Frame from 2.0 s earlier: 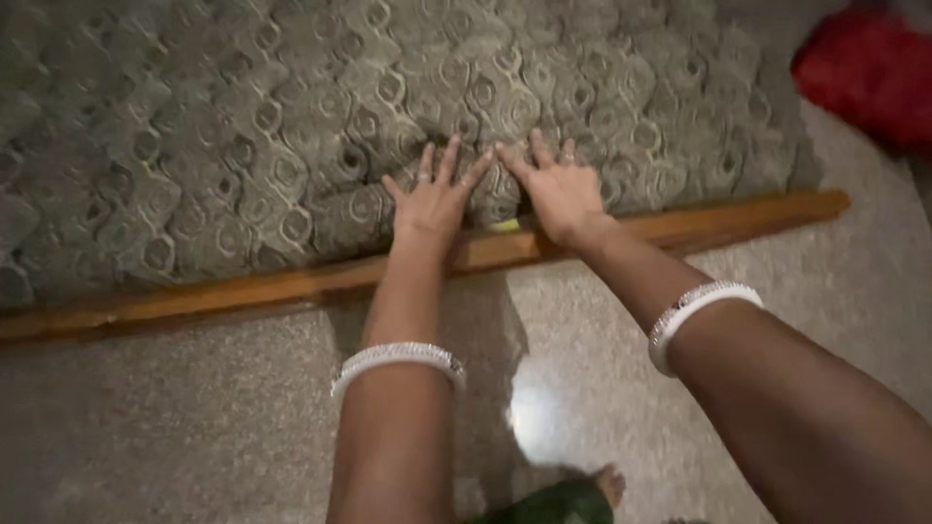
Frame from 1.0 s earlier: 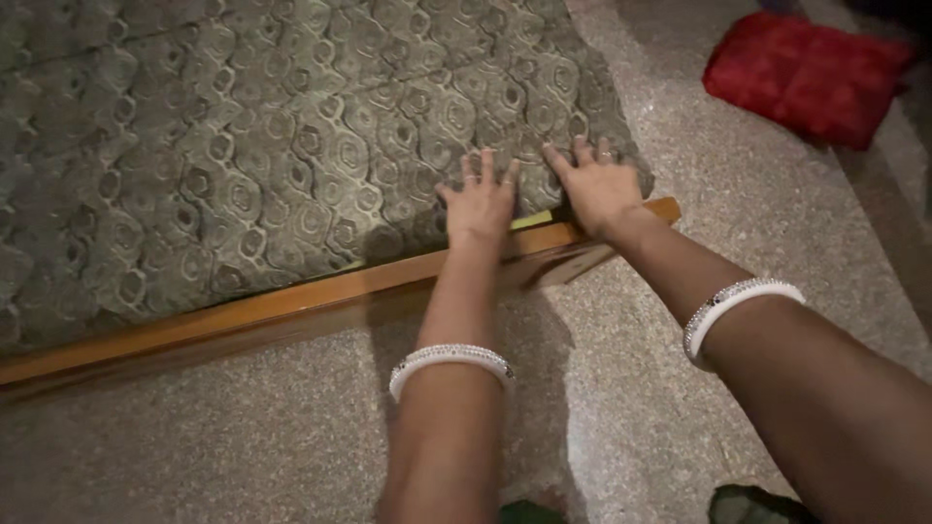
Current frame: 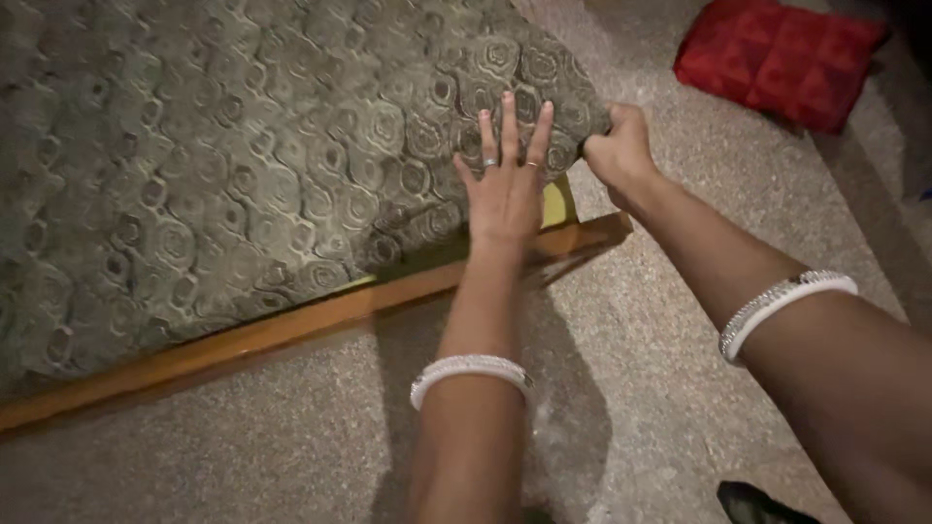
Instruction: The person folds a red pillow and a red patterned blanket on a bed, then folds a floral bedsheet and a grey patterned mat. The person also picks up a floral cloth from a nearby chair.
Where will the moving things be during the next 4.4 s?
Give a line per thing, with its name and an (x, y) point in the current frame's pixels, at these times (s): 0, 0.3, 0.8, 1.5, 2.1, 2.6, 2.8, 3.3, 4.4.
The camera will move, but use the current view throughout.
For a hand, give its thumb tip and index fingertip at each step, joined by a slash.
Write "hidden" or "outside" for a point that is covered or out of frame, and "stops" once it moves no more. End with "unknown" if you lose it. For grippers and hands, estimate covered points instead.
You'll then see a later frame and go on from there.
grey patterned mat: (248, 160) (248, 174) (230, 162) (262, 169) (262, 169) (262, 169) (262, 169) (232, 135) (235, 114)
left hand: (529, 181)/(545, 107) (568, 198)/(539, 174) (536, 180)/(496, 118) (541, 93)/(524, 56) outside outside outside outside outside
right hand: (583, 144)/(569, 128) (580, 203)/(586, 185) (537, 200)/(530, 145) (667, 55)/(617, 37) outside outside outside outside outside

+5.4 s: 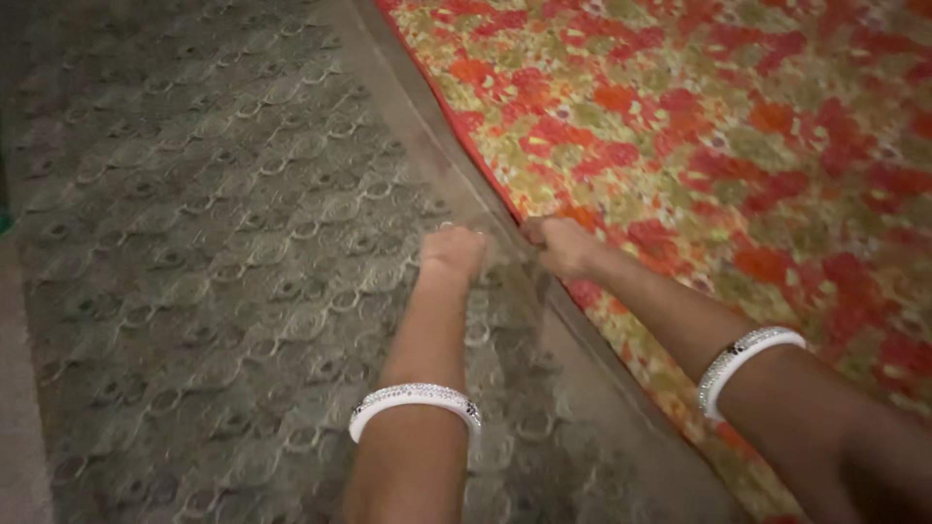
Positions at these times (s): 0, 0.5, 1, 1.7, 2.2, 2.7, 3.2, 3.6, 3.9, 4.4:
grey patterned mat: (248, 269) (286, 279) (284, 300) (299, 286) (302, 272) (302, 293) (267, 281) (256, 291) (244, 303) (244, 303)
left hand: (473, 255)/(473, 252) (488, 219)/(496, 213) (491, 224)/(489, 216) (490, 244)/(486, 215) (475, 228)/(455, 168) (479, 211)/(455, 169) (477, 247)/(457, 202) (496, 258)/(476, 199) (489, 265)/(488, 214) (494, 298)/(498, 273)
right hand: (544, 257)/(527, 233) (521, 246)/(504, 216) (507, 241)/(519, 245) (492, 295)/(526, 288) (467, 200)/(465, 162) (481, 209)/(466, 167) (483, 251)/(506, 205) (507, 276)/(516, 259) (550, 245)/(562, 197) (540, 281)/(531, 250)

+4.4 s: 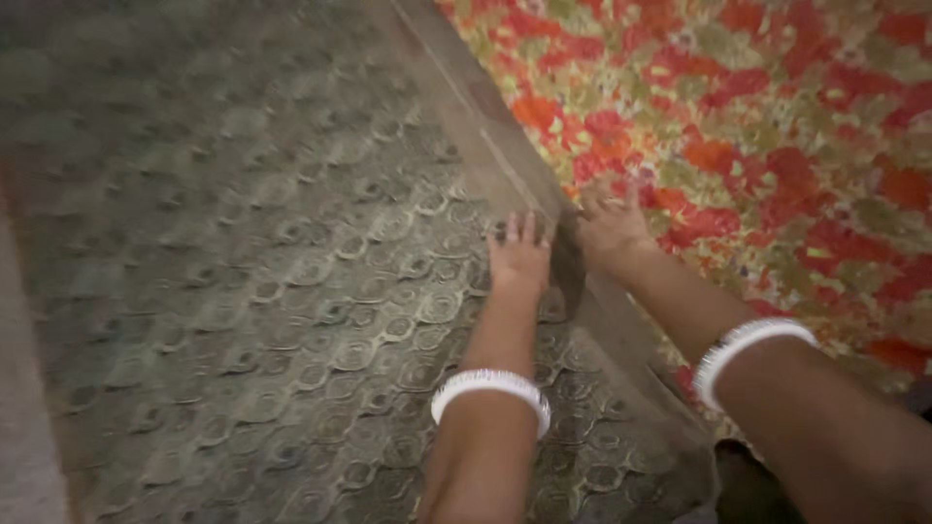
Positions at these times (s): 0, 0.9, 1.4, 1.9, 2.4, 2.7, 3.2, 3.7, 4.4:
left hand: (541, 264)/(544, 238) outside unknown
right hand: (591, 245)/(580, 214) (513, 490)/(504, 377) (226, 516)/(232, 381) outside/(30, 225) outside outside outside outside outside

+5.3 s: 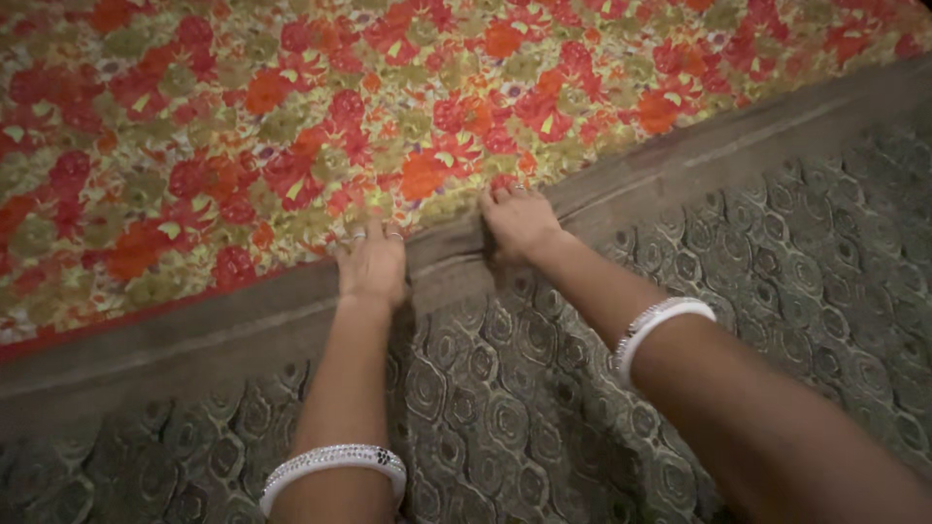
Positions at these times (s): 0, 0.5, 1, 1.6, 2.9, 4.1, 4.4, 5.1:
grey patterned mat: (510, 386) (497, 384) (439, 389) (416, 442) (404, 457) (472, 419) stops
left hand: (392, 268)/(388, 230) (375, 248)/(365, 224) (345, 320)/(342, 283) (252, 335)/(253, 300) (141, 446)/(55, 373) outside outside outside
right hand: (497, 260)/(484, 192) (490, 238)/(482, 200) (441, 328)/(427, 246) (374, 373)/(348, 307) (186, 430)/(102, 369) outside outside unknown

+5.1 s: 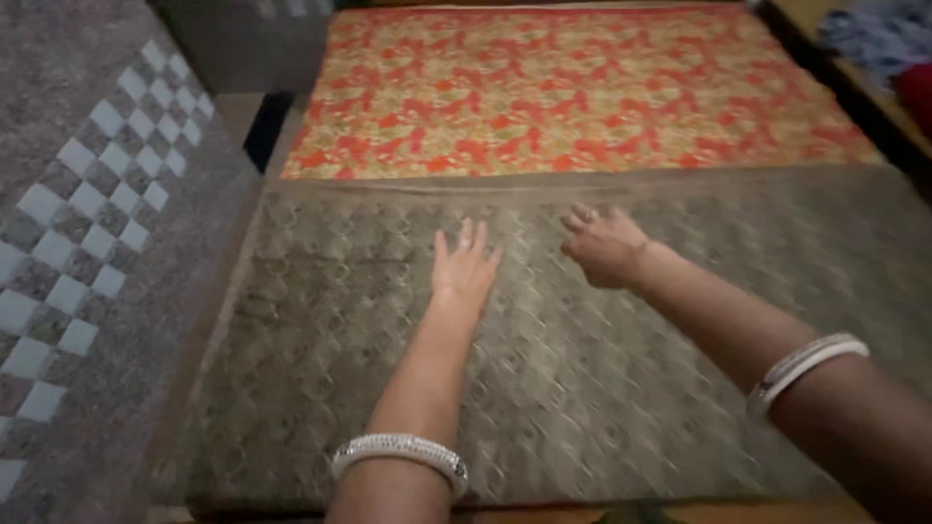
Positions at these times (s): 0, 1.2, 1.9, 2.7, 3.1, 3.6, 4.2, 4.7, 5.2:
grey patterned mat: (546, 335) (546, 335) (592, 340) (547, 338) (525, 333) (526, 354) (512, 369) (517, 365) (509, 373)
left hand: (477, 290)/(496, 251) (538, 477)/(532, 461) (534, 461)/(539, 399) (530, 430)/(539, 409) (511, 480)/(527, 424) (373, 471)/(366, 473) (378, 487)/(364, 426) (358, 463)/(358, 429) (318, 516)/(301, 447)
right hand: (595, 270)/(579, 258) (711, 482)/(695, 471) (569, 481)/(565, 415) (577, 440)/(561, 418) (557, 465)/(544, 418) (426, 493)/(418, 474) (400, 517)/(399, 462) (416, 466)/(396, 431) (375, 517)/(341, 467)

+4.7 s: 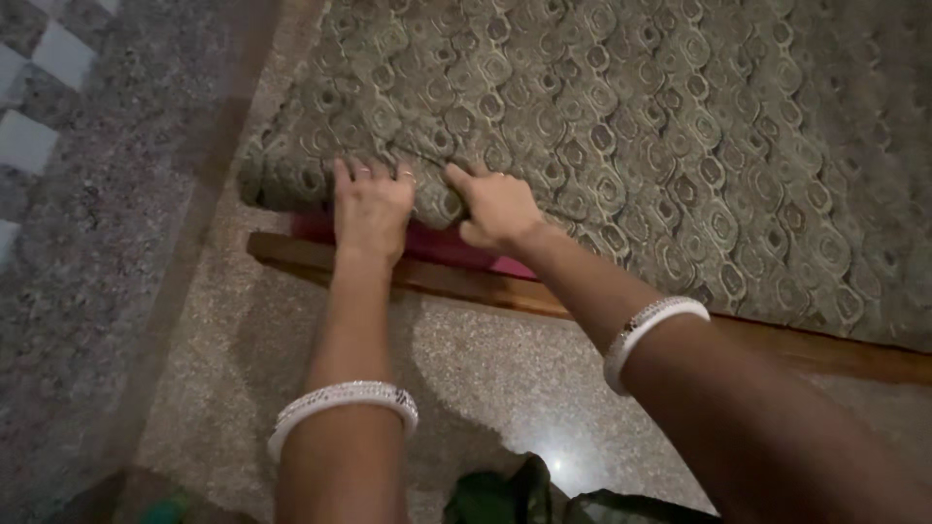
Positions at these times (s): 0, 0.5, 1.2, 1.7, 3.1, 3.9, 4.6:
grey patterned mat: (612, 146) (605, 148) (594, 166) (592, 149) (673, 146) (673, 146) (717, 135)
left hand: (391, 205)/(396, 161) (335, 251)/(317, 160) (322, 194)/(260, 165) (413, 194)/(387, 125) (677, 201)/(698, 140) (713, 210)/(707, 146) (816, 261)/(853, 182)
right hand: (469, 223)/(449, 173) (411, 264)/(374, 189) (392, 261)/(369, 190) (432, 259)/(423, 188) (705, 221)/(715, 176) (732, 240)/(734, 187) (852, 262)/(847, 200)

